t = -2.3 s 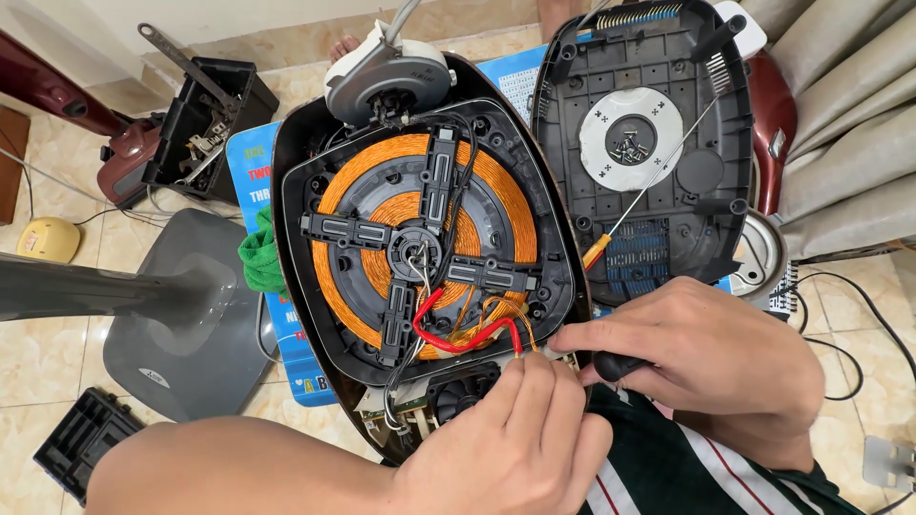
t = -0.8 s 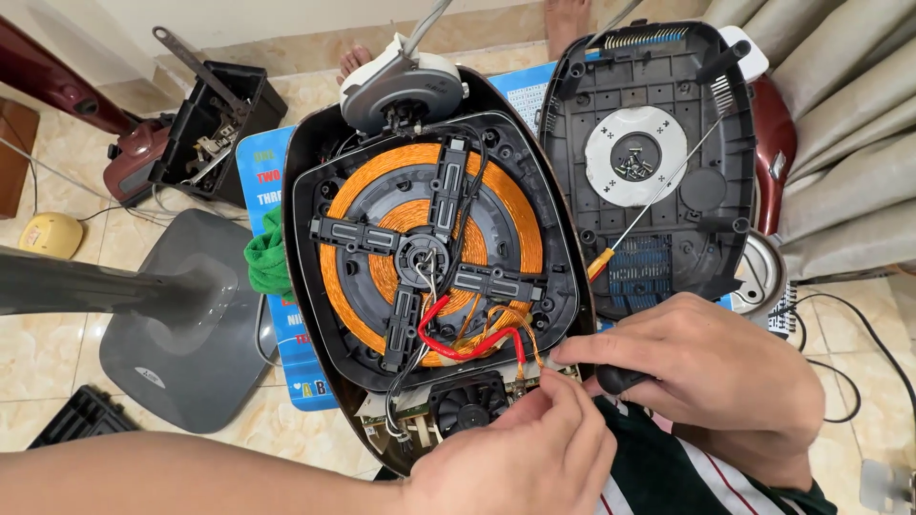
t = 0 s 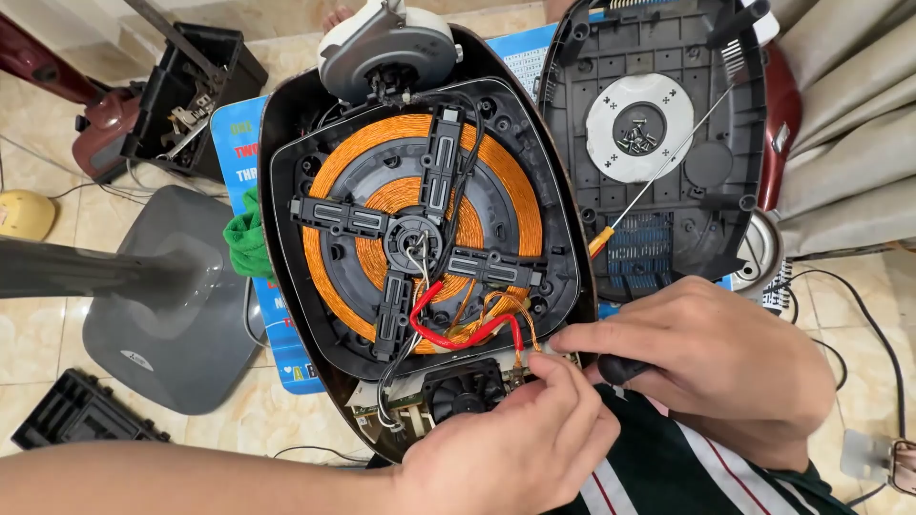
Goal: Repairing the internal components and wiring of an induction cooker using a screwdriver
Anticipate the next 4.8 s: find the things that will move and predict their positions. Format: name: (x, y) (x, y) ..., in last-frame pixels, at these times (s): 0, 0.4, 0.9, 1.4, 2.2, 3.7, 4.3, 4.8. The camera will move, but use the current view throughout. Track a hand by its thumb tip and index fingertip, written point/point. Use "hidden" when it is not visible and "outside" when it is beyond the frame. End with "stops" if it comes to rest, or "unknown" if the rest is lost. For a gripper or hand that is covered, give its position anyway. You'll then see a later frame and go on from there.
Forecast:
left hand: (536, 363)/(571, 361) (536, 370)/(558, 358) (574, 406)/(556, 388) (566, 403)/(556, 399) (578, 372)/(554, 403) (556, 393)/(570, 357) (570, 406)/(564, 387) (564, 412)/(563, 390)
right hand: (640, 381)/(565, 347) (642, 387)/(567, 345) (628, 397)/(567, 346) (620, 394)/(564, 344) (609, 397)/(566, 347) (620, 392)/(565, 345) (637, 391)/(568, 343) (641, 390)/(567, 344)

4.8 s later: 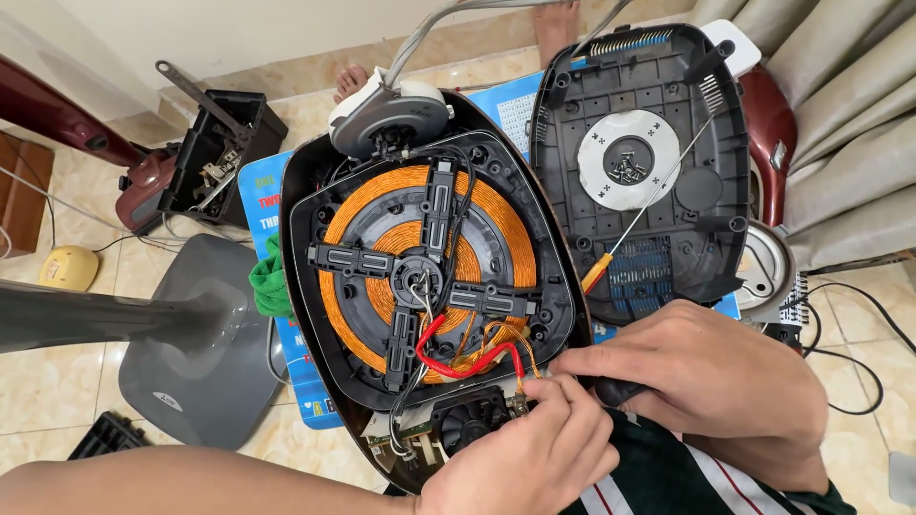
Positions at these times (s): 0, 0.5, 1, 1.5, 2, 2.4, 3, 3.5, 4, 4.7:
black-handled screwdriver: (617, 391) (612, 391) (613, 392) (625, 412) (639, 461) (656, 426) (658, 142) (746, 248) (597, 424) (529, 419)
small metal screw: hidden hidden hidden (551, 394) (555, 406) (574, 373) hidden hidden hidden hidden
left hand: (571, 434)/(568, 412) (569, 424)/(559, 411) (578, 410)/(562, 432) (578, 434)/(570, 427) (544, 416)/(542, 406) (534, 409)/(532, 396) (460, 392)/(417, 435) (489, 394)/(452, 415) (504, 422)/(490, 430) (497, 422)/(488, 434)
right hand: (644, 410)/(568, 366) (641, 408)/(564, 369) (631, 410)/(561, 372) (598, 405)/(568, 375) (572, 400)/(566, 394) (592, 382)/(586, 365) (659, 157)/(657, 137) (738, 291)/(714, 225) (673, 492)/(731, 510) (594, 482)/outside

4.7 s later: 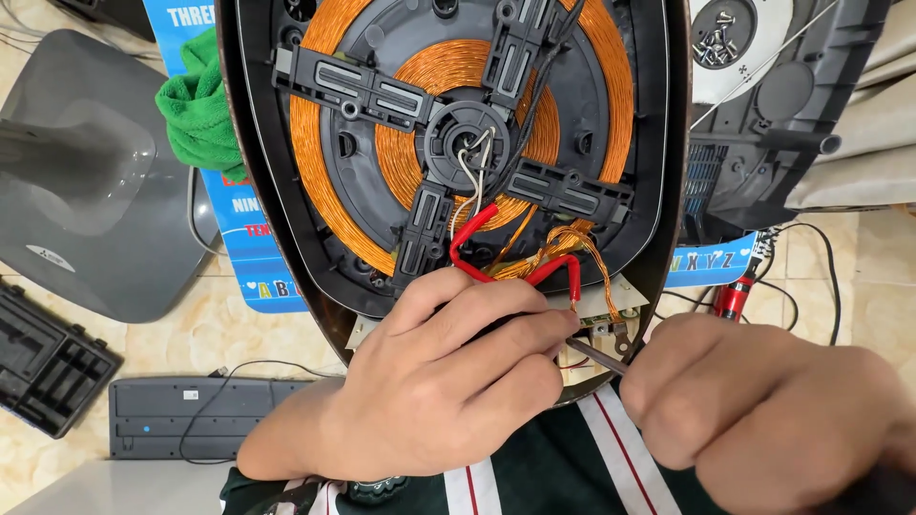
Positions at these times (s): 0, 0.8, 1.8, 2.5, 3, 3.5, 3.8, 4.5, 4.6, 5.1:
black-handled screwdriver: (613, 363) (584, 387) hidden hidden hidden hidden hidden hidden hidden hidden
left hand: (557, 359)/(543, 373) (546, 379)/(546, 383) (554, 389)/(563, 376) (560, 399)/(571, 378) (550, 373)/(546, 376) (573, 398)/(555, 383) (567, 400)/(565, 384) (564, 394)/(567, 380) (563, 396)/(570, 377) (556, 388)/(554, 387)
right hand: (773, 487)/(777, 510) outside outside outside/(637, 512) outside outside (565, 503)/(630, 472) outside outside/(566, 508) outside

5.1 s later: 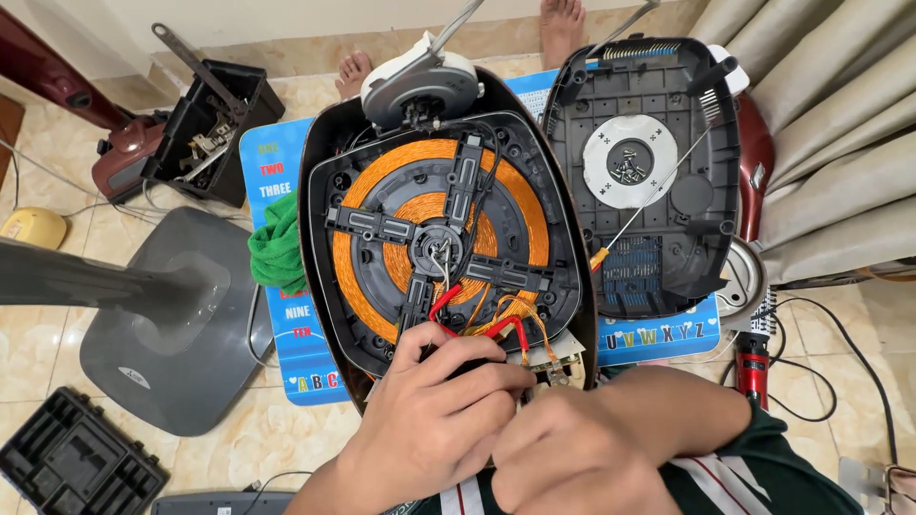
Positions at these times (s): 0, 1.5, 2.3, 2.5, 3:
right hand: (531, 504)/outside outside outside/(589, 503) outside outside

